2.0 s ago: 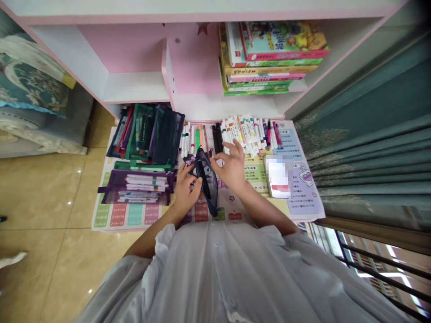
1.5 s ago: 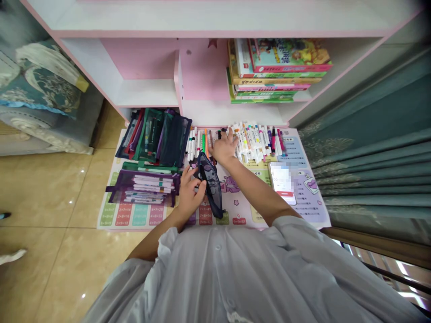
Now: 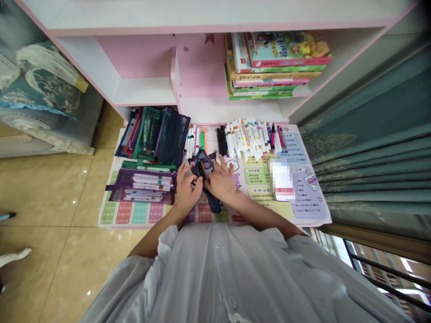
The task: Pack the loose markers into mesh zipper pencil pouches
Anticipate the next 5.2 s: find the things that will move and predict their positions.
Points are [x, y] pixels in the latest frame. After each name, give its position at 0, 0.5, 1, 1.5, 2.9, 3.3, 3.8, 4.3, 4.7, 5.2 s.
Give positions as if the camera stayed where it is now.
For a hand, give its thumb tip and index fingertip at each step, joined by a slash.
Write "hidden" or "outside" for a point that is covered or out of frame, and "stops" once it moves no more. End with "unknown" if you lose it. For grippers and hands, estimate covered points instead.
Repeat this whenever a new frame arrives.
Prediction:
orange marker: [206, 139] [206, 139] [205, 138] [215, 151] [209, 177] [214, 179] stops
green marker: [203, 140] [203, 140] [203, 140] [203, 140] [203, 140] [203, 140] [203, 140] [205, 140] [214, 135] [212, 173]
right hand: [206, 180]/[207, 180] [213, 149]/[214, 152] [206, 148]/[209, 145] [216, 163]/[216, 169] [214, 177]/[212, 178] [223, 184]/[218, 180] [210, 145]/[211, 146] [200, 143]/[207, 137] [212, 137]/[213, 140] [210, 177]/[213, 180]

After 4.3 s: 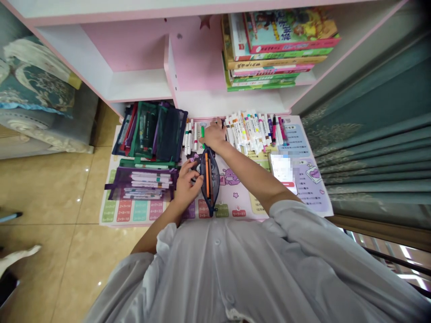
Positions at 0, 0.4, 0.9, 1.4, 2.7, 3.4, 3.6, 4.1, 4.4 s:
green marker: [203, 135] [212, 129] [211, 169] [212, 172] [210, 174] stops
white marker with pink band: [195, 137] [195, 137] [195, 137] [195, 137] [199, 128] [208, 168] [208, 168] [207, 174] [206, 174]
right hand: [198, 139]/[205, 132] [210, 131]/[211, 134] [209, 173]/[212, 176] [208, 175]/[212, 175] [196, 136]/[204, 129] [207, 173]/[211, 176] [206, 176]/[210, 176] [208, 166]/[211, 170] [204, 142]/[205, 145]

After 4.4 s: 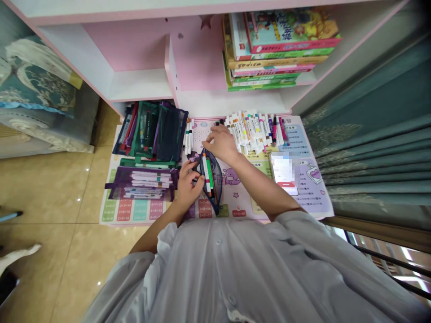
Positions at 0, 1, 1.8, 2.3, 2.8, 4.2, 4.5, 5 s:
navy mesh zipper pouch: [211, 180] [208, 180] [210, 180] [210, 179] [212, 179] [217, 176] [218, 174] [228, 169]
white marker with dark green band: [191, 139] [190, 139] [211, 172] [211, 176] [213, 174] hidden hidden hidden
right hand: [205, 142]/[206, 144] [188, 137]/[195, 130] [212, 173]/[215, 176] [210, 175]/[213, 178] [224, 164]/[214, 162] [238, 173]/[237, 175] [236, 171]/[235, 172] [197, 178]/[198, 175]

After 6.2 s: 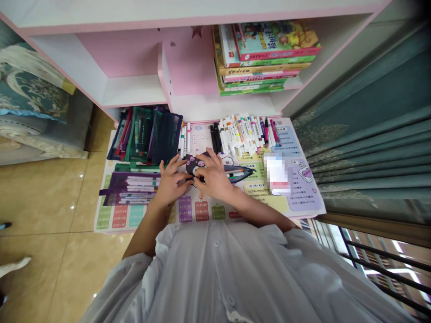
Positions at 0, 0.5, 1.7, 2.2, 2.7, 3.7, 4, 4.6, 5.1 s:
right hand: [196, 178]/[197, 181] [198, 176]/[198, 180] [203, 176]/[202, 180] [205, 175]/[205, 179] [208, 174]/[207, 178] [212, 174]/[212, 177] [214, 173]/[213, 177] [218, 171]/[218, 176] [221, 170]/[221, 175]

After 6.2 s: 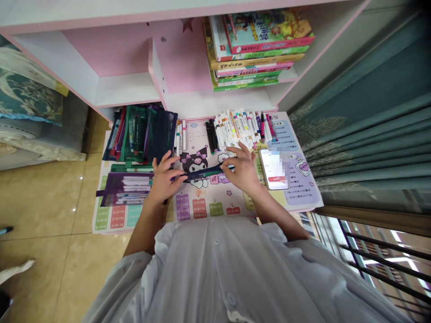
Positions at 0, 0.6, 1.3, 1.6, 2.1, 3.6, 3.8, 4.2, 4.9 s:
navy mesh zipper pouch: [214, 170] [215, 171] [214, 170] [213, 169] [214, 169] [177, 183] [138, 184] [125, 181] [132, 175]
left hand: [186, 175]/[184, 177] [187, 176]/[184, 177] [185, 175]/[183, 177] [185, 175]/[182, 177] [185, 175]/[183, 177] [152, 174]/[148, 177] [116, 172]/[114, 178] unknown
right hand: [223, 165]/[223, 170] [227, 164]/[227, 169] [230, 163]/[230, 168] [234, 161]/[234, 166] [238, 160]/[238, 164] [217, 164]/[217, 166] [180, 163]/[182, 165] [160, 164]/[166, 162] [187, 159]/[188, 162]

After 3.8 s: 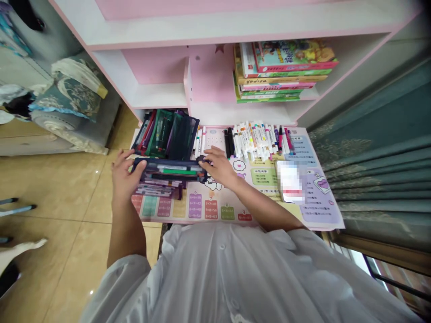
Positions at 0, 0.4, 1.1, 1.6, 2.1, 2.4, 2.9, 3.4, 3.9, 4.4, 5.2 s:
navy mesh zipper pouch: [168, 170] [154, 168] [163, 162] stops
navy mesh zipper pouch: [183, 137] [183, 137] [183, 137] [185, 130] [186, 128] [190, 122] [234, 154] [233, 181] [230, 179] [235, 176] [236, 175]
right hand: [199, 162]/[200, 164] [179, 160]/[185, 160] [205, 160]/[206, 162] [219, 158]/[219, 160] [220, 157]/[220, 160] [222, 156]/[221, 159] [235, 163]/[235, 154] [235, 180]/[234, 180] [236, 177]/[235, 177] [218, 182]/[221, 181] [211, 180]/[210, 179]

